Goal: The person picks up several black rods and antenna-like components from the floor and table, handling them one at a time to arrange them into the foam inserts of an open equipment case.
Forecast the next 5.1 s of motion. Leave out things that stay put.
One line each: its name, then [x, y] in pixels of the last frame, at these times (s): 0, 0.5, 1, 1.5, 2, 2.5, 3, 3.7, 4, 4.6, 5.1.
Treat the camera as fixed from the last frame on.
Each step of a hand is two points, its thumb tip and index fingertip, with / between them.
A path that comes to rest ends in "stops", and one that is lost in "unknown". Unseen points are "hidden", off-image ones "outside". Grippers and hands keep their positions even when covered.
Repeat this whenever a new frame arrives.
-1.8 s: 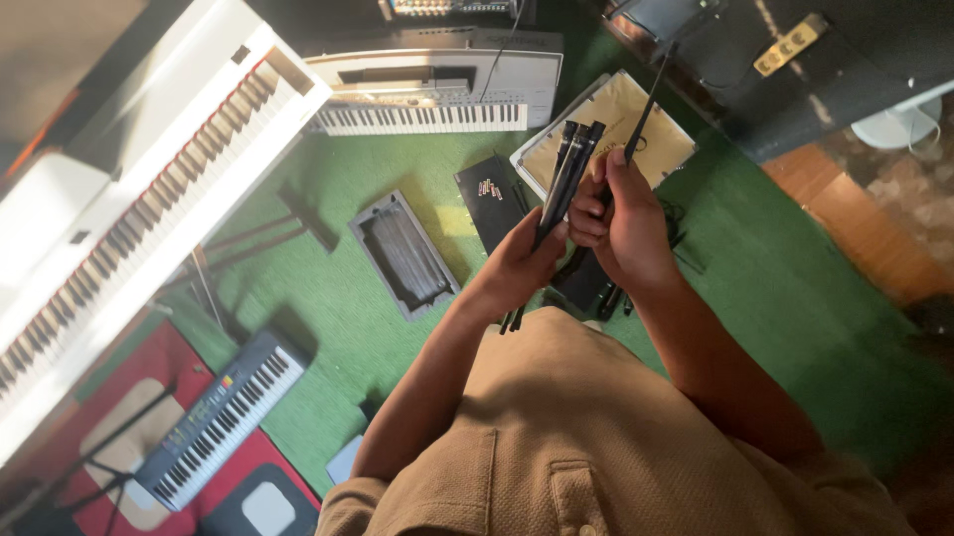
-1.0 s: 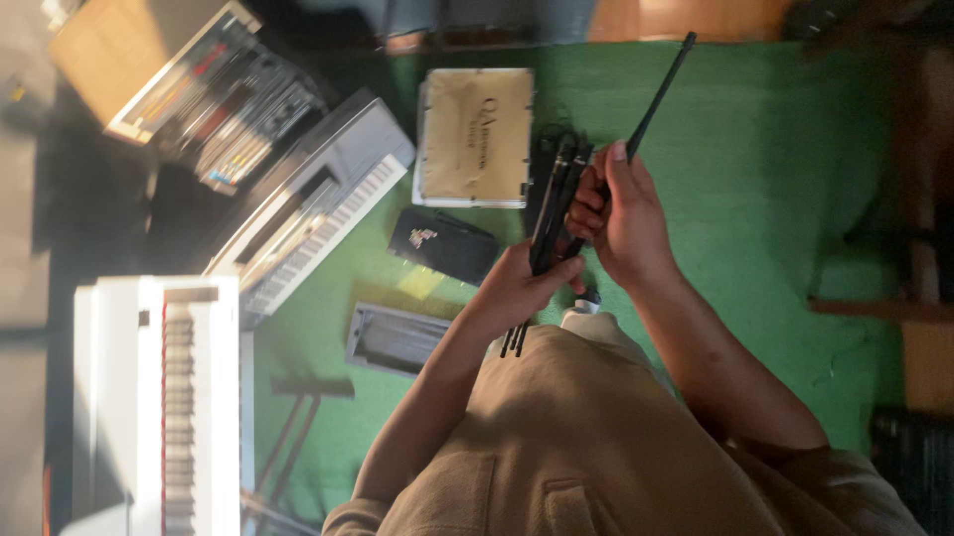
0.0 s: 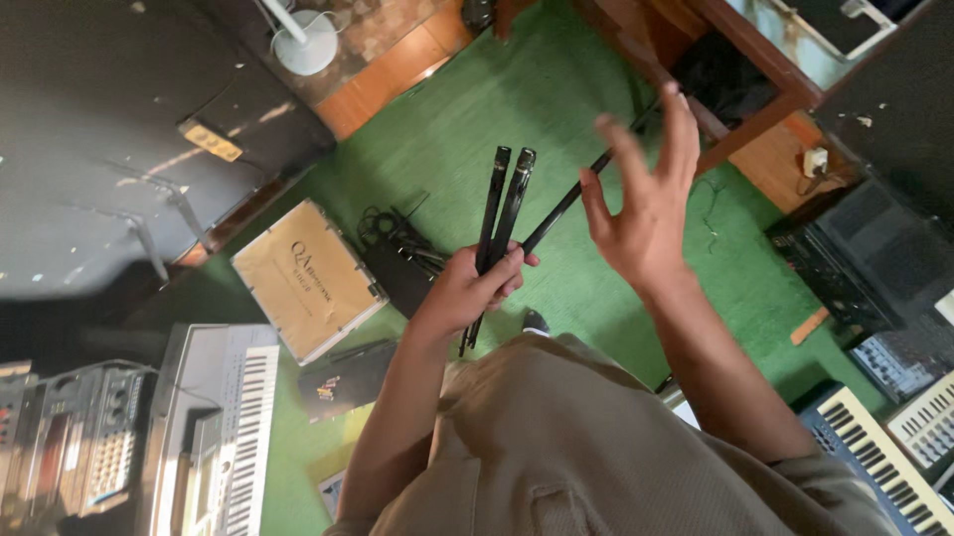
bundle of black antennas: [492, 246] [549, 152] [549, 30] outside outside outside outside outside outside outside outside
single black hinged antenna: [589, 179] [639, 134] [594, 59] outside outside outside outside outside outside outside outside
left hand: [519, 255]/[531, 269] [556, 139]/[581, 155] [560, 30]/[579, 33] outside outside outside outside outside outside outside outside
right hand: [590, 173]/[607, 128] [665, 155]/[662, 131] [592, 69]/[593, 67] outside outside outside outside outside outside outside outside

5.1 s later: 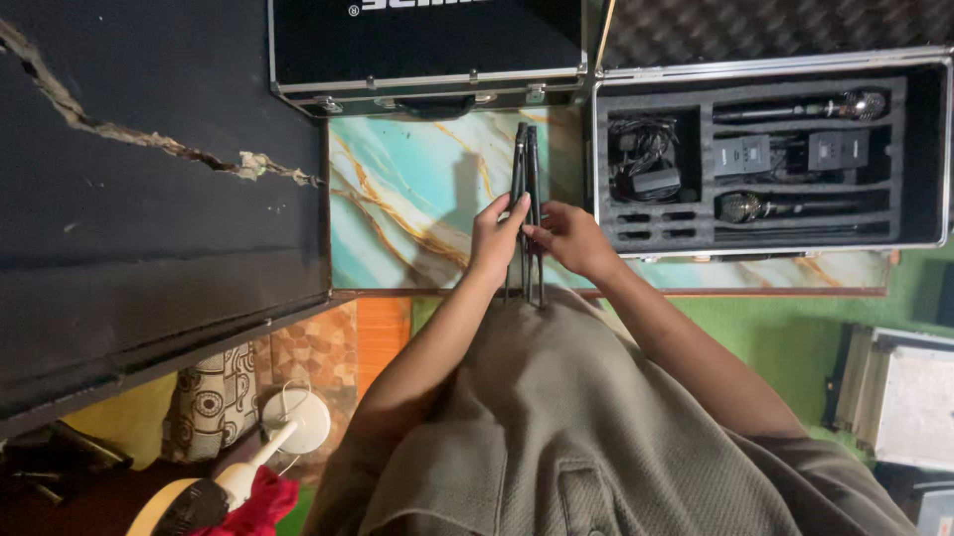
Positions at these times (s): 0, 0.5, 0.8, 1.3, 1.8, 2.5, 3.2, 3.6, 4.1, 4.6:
left hand: [525, 199]/[528, 200] [524, 213]/[512, 204] [518, 220]/[510, 199] [514, 198]/[505, 175] [508, 267]/[501, 198] [420, 285]/[467, 207] [681, 319]/[718, 290] [868, 442]/[891, 429] outside outside
right hand: [527, 229]/[534, 221] [526, 231]/[533, 225] [531, 236]/[547, 215] [531, 222]/[549, 189] [627, 242]/[632, 194] [636, 321]/[667, 268] [830, 526]/[870, 496] outside outside outside

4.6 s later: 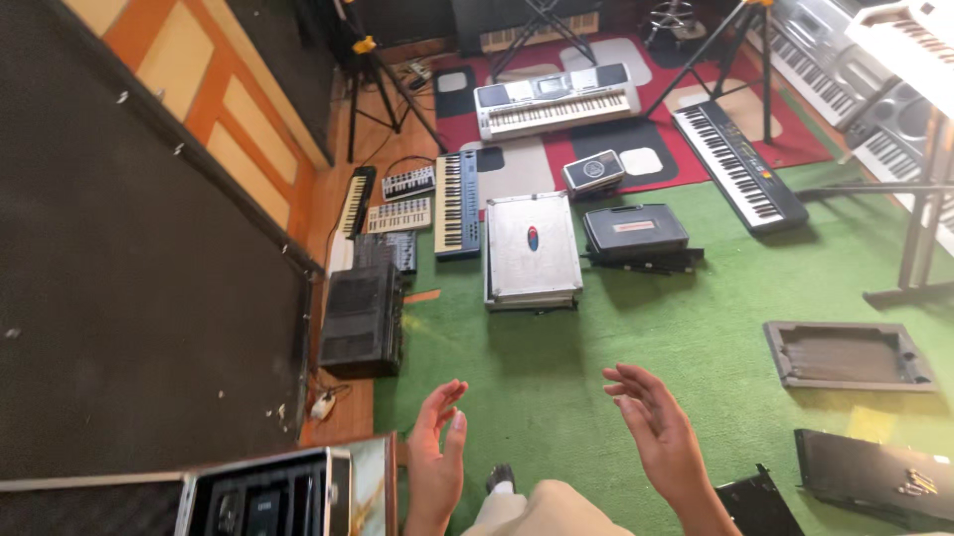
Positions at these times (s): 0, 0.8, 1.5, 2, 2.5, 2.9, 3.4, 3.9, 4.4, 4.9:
left hand: [460, 417]/[453, 385] [477, 263]/[487, 257] [640, 179]/[643, 176] [739, 132]/[743, 130] [822, 74]/[830, 81] [872, 77]/[880, 88] outside outside outside outside
right hand: [623, 404]/[620, 370] [608, 294]/[615, 270] [759, 209]/[761, 191] [836, 184]/[846, 171] [898, 147]/[923, 144] [920, 170]/[952, 172] outside outside outside outside

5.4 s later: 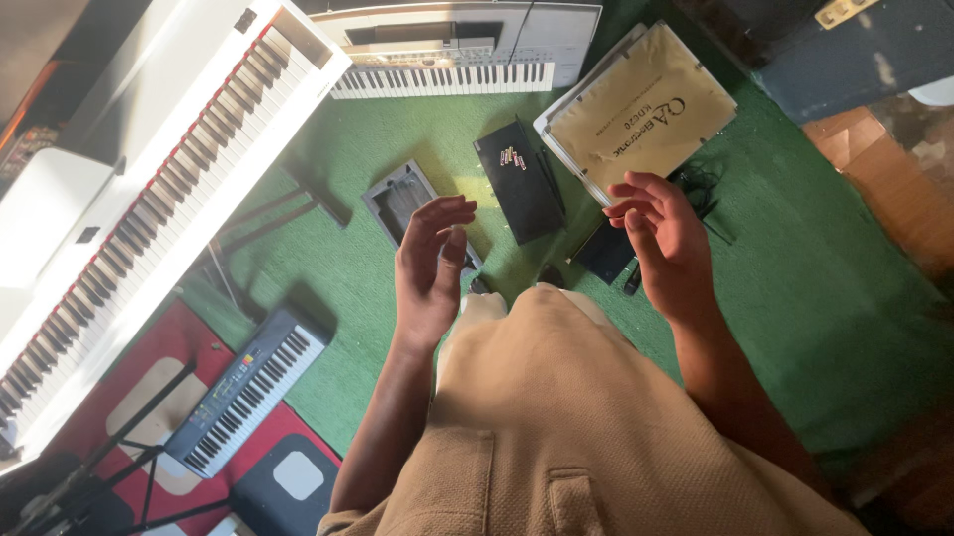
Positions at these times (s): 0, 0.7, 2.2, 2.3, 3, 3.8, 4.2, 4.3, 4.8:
bunch of small batteries: [513, 158] [513, 158] [513, 158] [513, 158] [507, 158] [510, 162] [510, 161] [510, 156] [515, 133]
left hand: [462, 232]/[461, 203] [423, 166]/[426, 142] [491, 146]/[491, 144] [492, 149]/[491, 147] [506, 160]/[503, 155] [510, 160]/[508, 162] [510, 159]/[508, 161] [510, 156]/[507, 159] [516, 124]/[516, 124]
right hand: [629, 215]/[631, 176] [571, 143]/[580, 112] [530, 160]/[530, 150] [528, 160]/[529, 149] [509, 163]/[512, 153] [511, 162]/[514, 158] [510, 161]/[513, 156] [511, 157]/[512, 151] [522, 135]/[521, 122]

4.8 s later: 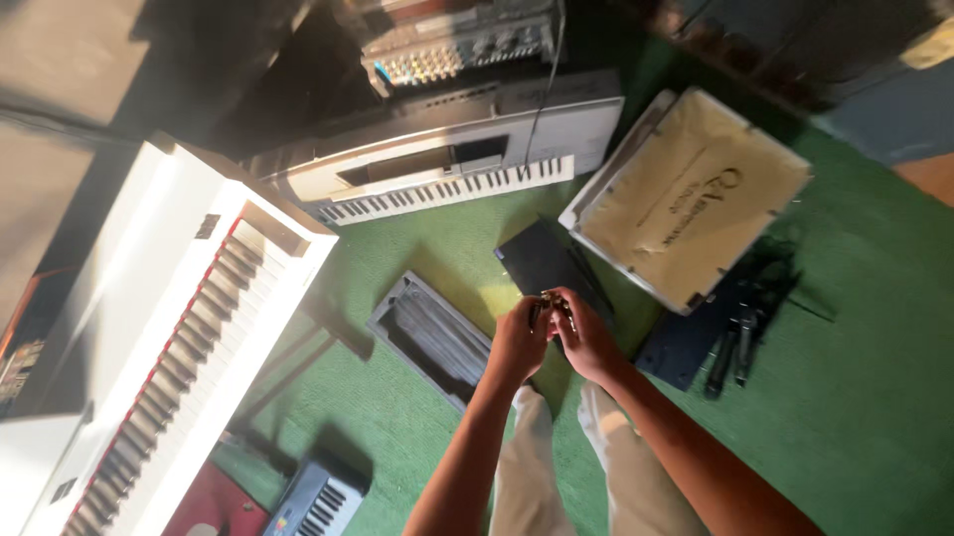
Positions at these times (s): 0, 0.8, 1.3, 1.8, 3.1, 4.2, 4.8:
bunch of small batteries: [549, 304] outside outside outside outside outside outside
left hand: [549, 301]/[548, 295] outside/[700, 512] outside/[738, 510] outside outside outside outside
right hand: [558, 305]/[554, 286] outside/[706, 507] outside/[746, 525] outside outside outside outside

